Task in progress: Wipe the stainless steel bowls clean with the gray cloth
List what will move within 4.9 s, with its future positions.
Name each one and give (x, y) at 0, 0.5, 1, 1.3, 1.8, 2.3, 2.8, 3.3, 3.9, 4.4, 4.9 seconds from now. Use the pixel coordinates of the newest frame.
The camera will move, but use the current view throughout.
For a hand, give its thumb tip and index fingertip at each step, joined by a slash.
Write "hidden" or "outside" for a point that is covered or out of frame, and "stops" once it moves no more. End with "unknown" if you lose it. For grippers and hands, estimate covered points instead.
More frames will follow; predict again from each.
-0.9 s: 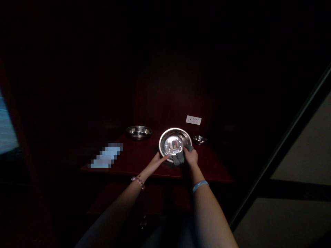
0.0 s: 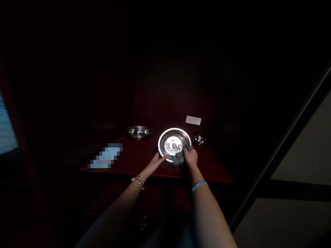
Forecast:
left hand: (169, 154)/(167, 148) (168, 154)/(167, 147) (169, 155)/(167, 149) (168, 155)/(167, 149) (166, 156)/(166, 150) (165, 155)/(165, 149) (170, 155)/(167, 147) (168, 156)/(167, 151) (169, 155)/(168, 150) (172, 158)/(172, 153) (170, 157)/(171, 153)

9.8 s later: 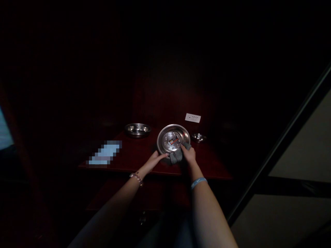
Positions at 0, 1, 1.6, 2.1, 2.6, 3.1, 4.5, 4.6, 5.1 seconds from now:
stainless steel bowl with label: (173, 141) (174, 144) (174, 143) (173, 145) (174, 145) (174, 148) (169, 141) stops
right hand: (182, 146)/(183, 147) (183, 146)/(184, 147) (183, 146)/(184, 147) (182, 147)/(185, 150) (183, 146)/(184, 147) (183, 148)/(188, 151) (175, 154)/(175, 151) (175, 154)/(176, 151) (179, 150)/(180, 146)

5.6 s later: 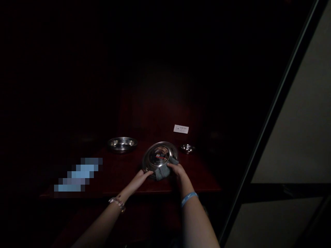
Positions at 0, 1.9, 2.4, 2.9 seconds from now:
stainless steel bowl with label: (160, 157) (170, 148) (163, 155) (168, 160)
gray cloth: (165, 169) (171, 162) (168, 170) (176, 170)
left hand: (156, 170)/(156, 167) (159, 165)/(153, 157) (157, 162)/(158, 161) (154, 158)/(159, 158)
right hand: (167, 165)/(168, 163) (174, 156)/(173, 160) (170, 160)/(171, 161) (180, 161)/(184, 164)

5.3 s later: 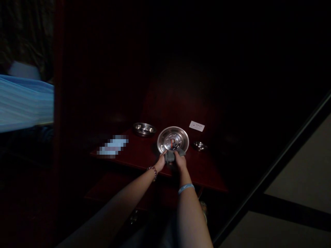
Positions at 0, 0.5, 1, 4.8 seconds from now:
gray cloth: (173, 156) (175, 160) (179, 159) (182, 154)
right hand: (176, 152)/(175, 156) (178, 154)/(178, 156) (184, 154)/(187, 157) (183, 152)/(186, 153)

